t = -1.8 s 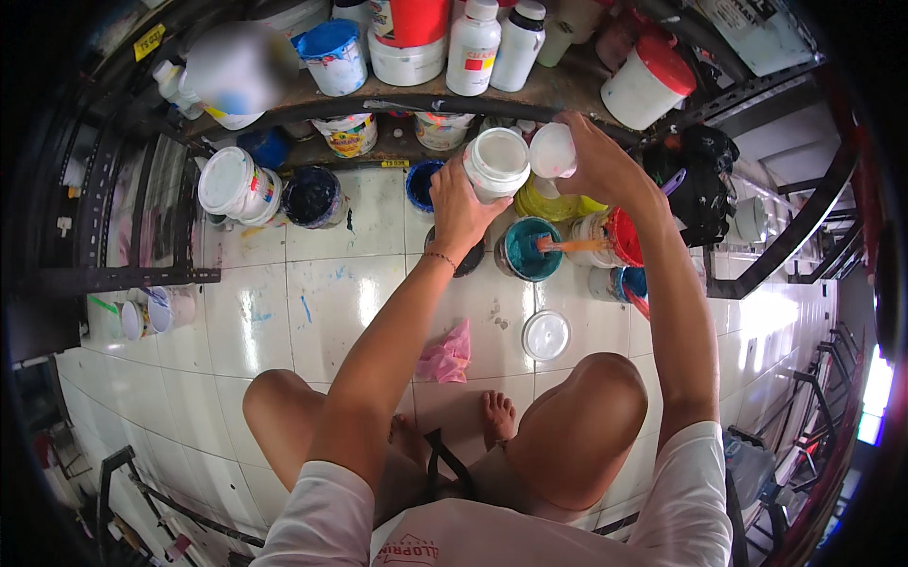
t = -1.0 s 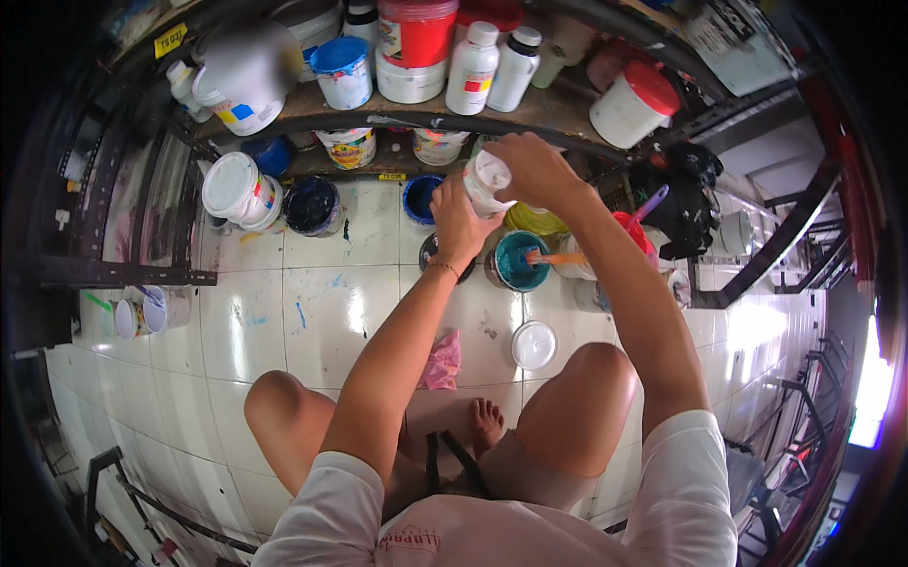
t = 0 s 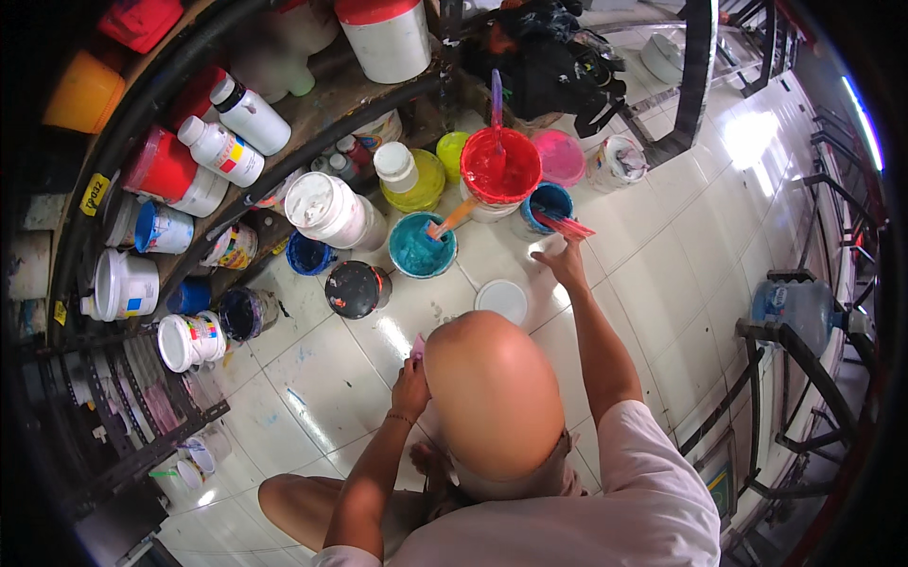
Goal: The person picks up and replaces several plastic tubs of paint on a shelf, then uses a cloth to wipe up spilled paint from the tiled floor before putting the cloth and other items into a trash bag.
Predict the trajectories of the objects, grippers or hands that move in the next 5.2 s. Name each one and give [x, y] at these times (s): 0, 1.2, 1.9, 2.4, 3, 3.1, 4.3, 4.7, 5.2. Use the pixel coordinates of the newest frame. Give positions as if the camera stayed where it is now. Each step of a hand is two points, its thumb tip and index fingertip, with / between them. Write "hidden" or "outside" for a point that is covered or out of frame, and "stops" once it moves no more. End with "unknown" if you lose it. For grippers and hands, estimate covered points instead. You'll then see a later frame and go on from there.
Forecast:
pink cloth: [418, 349] [409, 359] [404, 367] [415, 373] [436, 342] [437, 342] [429, 340] stops
blue paint tub with red spatulas: [548, 210] [481, 241] stops
crumpled grey-pink rag: [626, 159] [626, 159] [629, 162] [663, 154] [472, 309] [475, 306] hidden hidden [495, 276]
white lidded paint tub with colourful label: [616, 164] [616, 164] [616, 164] [616, 164] [616, 164] [616, 164] [618, 164] [645, 212] [645, 197]
left hand: [428, 385]/[424, 366] [414, 381]/[410, 370] [410, 389]/[404, 379] [416, 386]/[411, 373] [441, 347]/[427, 340] [440, 347]/[427, 340] [438, 352]/[425, 343] [438, 361]/[423, 343] [400, 394]/[389, 366]
right hand: [538, 250]/[571, 219] [578, 198]/[595, 191] [639, 170]/[646, 164] [663, 155]/[667, 158] [480, 320]/[482, 308] [481, 317]/[484, 306] [630, 177]/[628, 183] [675, 234]/[665, 225] [731, 230]/[693, 190]

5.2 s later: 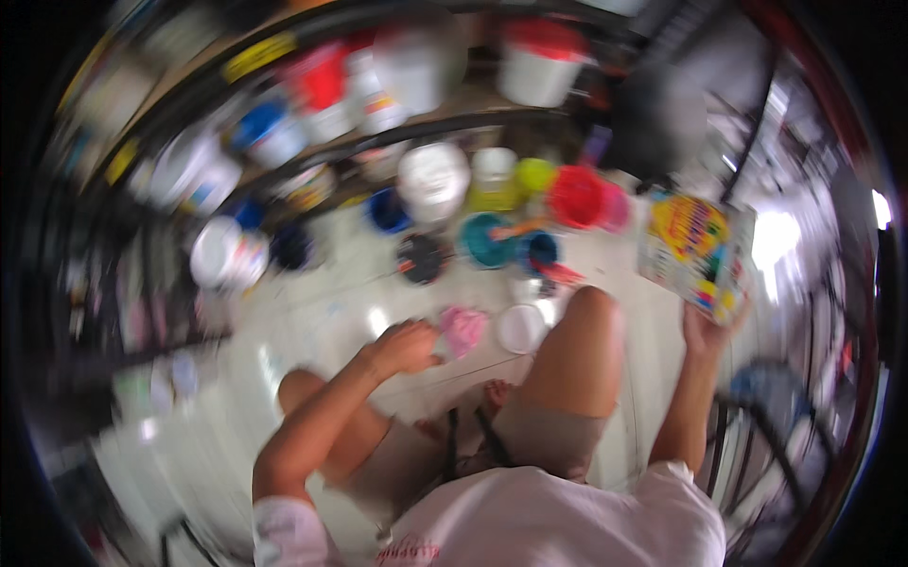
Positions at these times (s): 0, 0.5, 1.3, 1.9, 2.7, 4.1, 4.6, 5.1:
pink cloth: [463, 330] [463, 330] [463, 330] [464, 327] [476, 324] [652, 330] hidden hidden
crumpled grey-pink rag: [545, 288] [545, 288] [545, 288] [545, 288] [563, 299] hidden hidden hidden
white lidded paint tub with colourful label: [697, 252] [333, 320] [187, 251] [195, 245] [195, 245] [195, 245] hidden hidden
round white plastic lid: [521, 329] [521, 329] [521, 329] [521, 329] [521, 329] [753, 354] hidden hidden
left hand: [438, 364]/[432, 336] [311, 362]/[311, 367] [339, 409]/[345, 409] [461, 340]/[457, 325] [477, 334]/[470, 322] [655, 332]/[649, 299] unknown
right hand: [739, 295]/[721, 261] [393, 293]/[374, 279] [203, 232]/[216, 231] [498, 373]/[510, 376] [566, 304]/[565, 304] [801, 371]/[778, 343] unknown

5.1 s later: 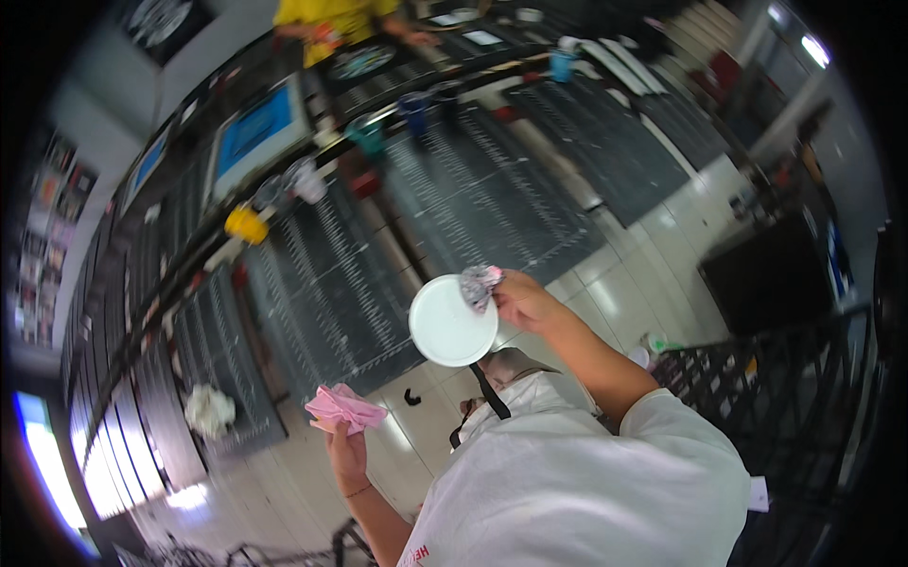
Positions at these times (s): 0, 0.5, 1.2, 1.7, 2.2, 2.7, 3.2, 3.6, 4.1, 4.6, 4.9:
pink cloth: [345, 408] [601, 210] [720, 134] [709, 113] [702, 77] [658, 97] [643, 64] [639, 25] [645, 25] [653, 25] [650, 13]
crumpled grey-pink rag: [480, 286] [737, 233] [795, 213] [784, 147] [767, 113] [726, 62] [688, 31] [668, 22] [663, 21] [654, 24] hidden
round white plastic lid: [453, 320] [695, 245] [777, 219] [768, 152] [757, 119] [716, 68] [680, 36] [661, 25] stops
left hand: [346, 421]/[333, 397] [606, 214]/[596, 199] [722, 135]/[718, 135] [712, 112]/[706, 112] [704, 76]/[700, 77] [665, 98]/[662, 101] [644, 62]/[643, 65] [642, 23]/[638, 25] [647, 23]/[646, 25] [654, 23]/[653, 25] [652, 12]/[649, 13]
right hand: [490, 283]/[472, 281] [727, 248]/[721, 237] [791, 230]/[789, 224] [782, 160]/[778, 157] [767, 123]/[765, 121] [729, 71]/[727, 71] [690, 38]/[690, 38] [669, 27]/[668, 28] [664, 28]/[663, 29] [651, 29]/[653, 32] [654, 19]/[651, 20]

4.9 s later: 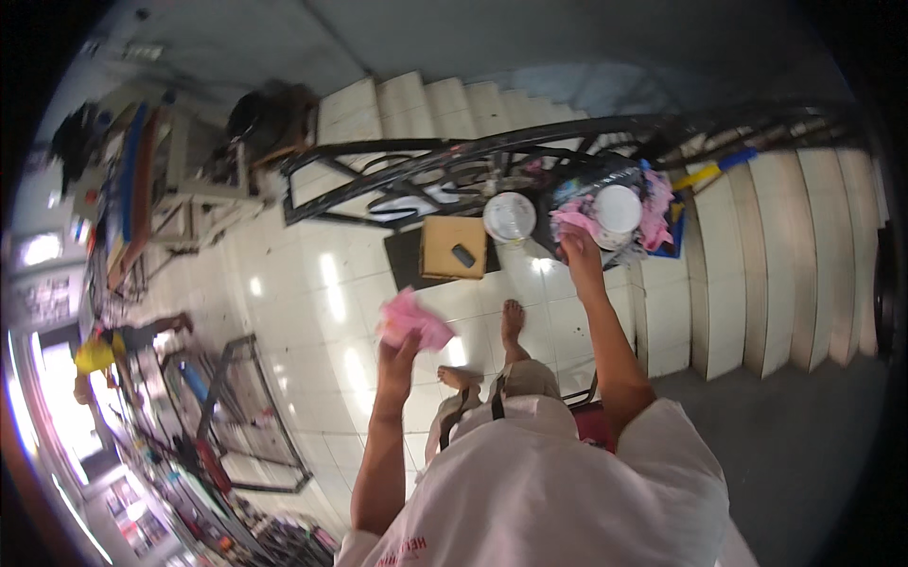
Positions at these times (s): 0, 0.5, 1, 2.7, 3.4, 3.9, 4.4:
pink cloth: [414, 323] [375, 306] [255, 461] [285, 557] [317, 545] [315, 531] [322, 539]
left hand: [422, 326]/[424, 313] [377, 326]/[391, 316] [253, 467]/[259, 458] outside/[349, 560] [343, 549]/[333, 536] [330, 553]/[323, 538] [332, 553]/[325, 538]
right hand: [570, 238]/[571, 226] [391, 316]/[385, 308] [278, 458]/[234, 460] [280, 556]/[282, 554] [314, 546]/[314, 542] [313, 533]/[313, 527] [320, 541]/[320, 535]

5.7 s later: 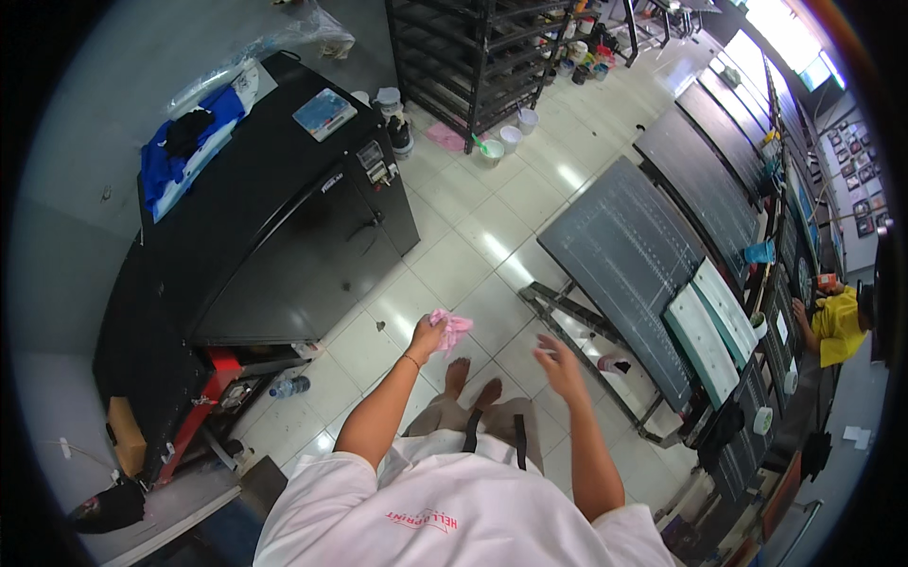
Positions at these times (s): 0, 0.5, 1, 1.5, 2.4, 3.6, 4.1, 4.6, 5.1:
pink cloth: [450, 329] [428, 307] [444, 287] [499, 171] [586, 121] [526, 156] [543, 125] [546, 125] [523, 124]
left hand: [443, 321]/[441, 320] [430, 305]/[431, 310] [442, 279]/[448, 279] [500, 171]/[507, 170] [576, 108]/[568, 113] [528, 155]/[523, 154] [546, 122]/[542, 121] [552, 127]/[550, 126] [524, 122]/[520, 121]
right hand: [536, 352]/[539, 337] [575, 385]/[574, 379] [510, 322]/[514, 307] [511, 169]/[511, 169] [594, 120]/[598, 129] [614, 148]/[612, 152] [647, 129]/[648, 133] [658, 131]/[659, 134] [633, 128]/[632, 132]

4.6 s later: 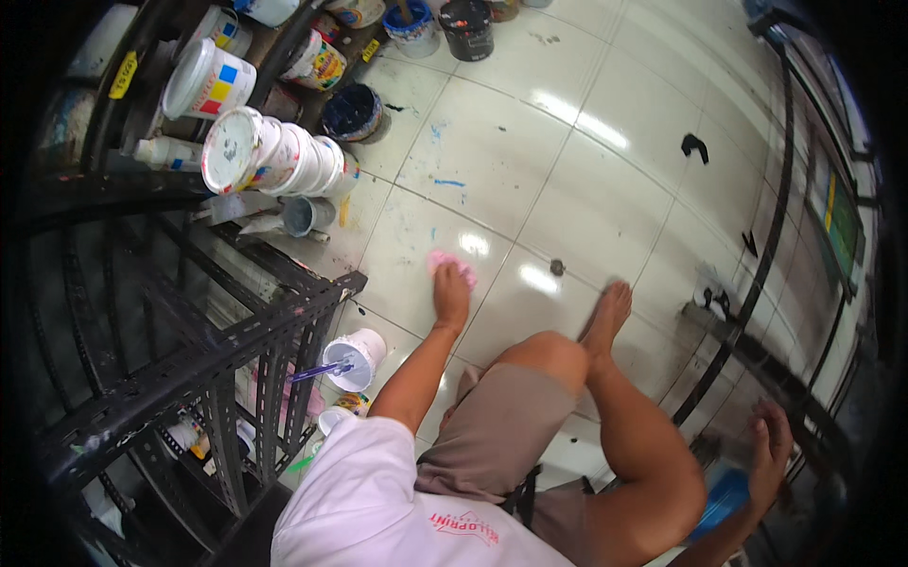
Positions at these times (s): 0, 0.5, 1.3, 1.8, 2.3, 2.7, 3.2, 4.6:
pink cloth: [451, 268] [401, 279] [401, 261] [425, 259] [450, 239] [448, 229] [459, 171] [442, 169]
black scrap: [694, 146] [694, 146] [736, 53] [702, 108] [722, 124] [733, 132] [741, 136] [760, 144]
left hand: [468, 267]/[464, 259] [402, 269]/[392, 269] [404, 258]/[387, 259] [419, 248]/[424, 242] [455, 240]/[446, 231] [457, 225]/[445, 209] [468, 179]/[460, 163] [458, 178]/[449, 160]
right hand: [763, 427]/[766, 410] [705, 220]/[700, 219] [758, 81]/[755, 71] [743, 123]/[750, 119] [758, 154]/[764, 139] [768, 162]/[779, 154] [774, 172]/[782, 161] [786, 180]/[790, 171]

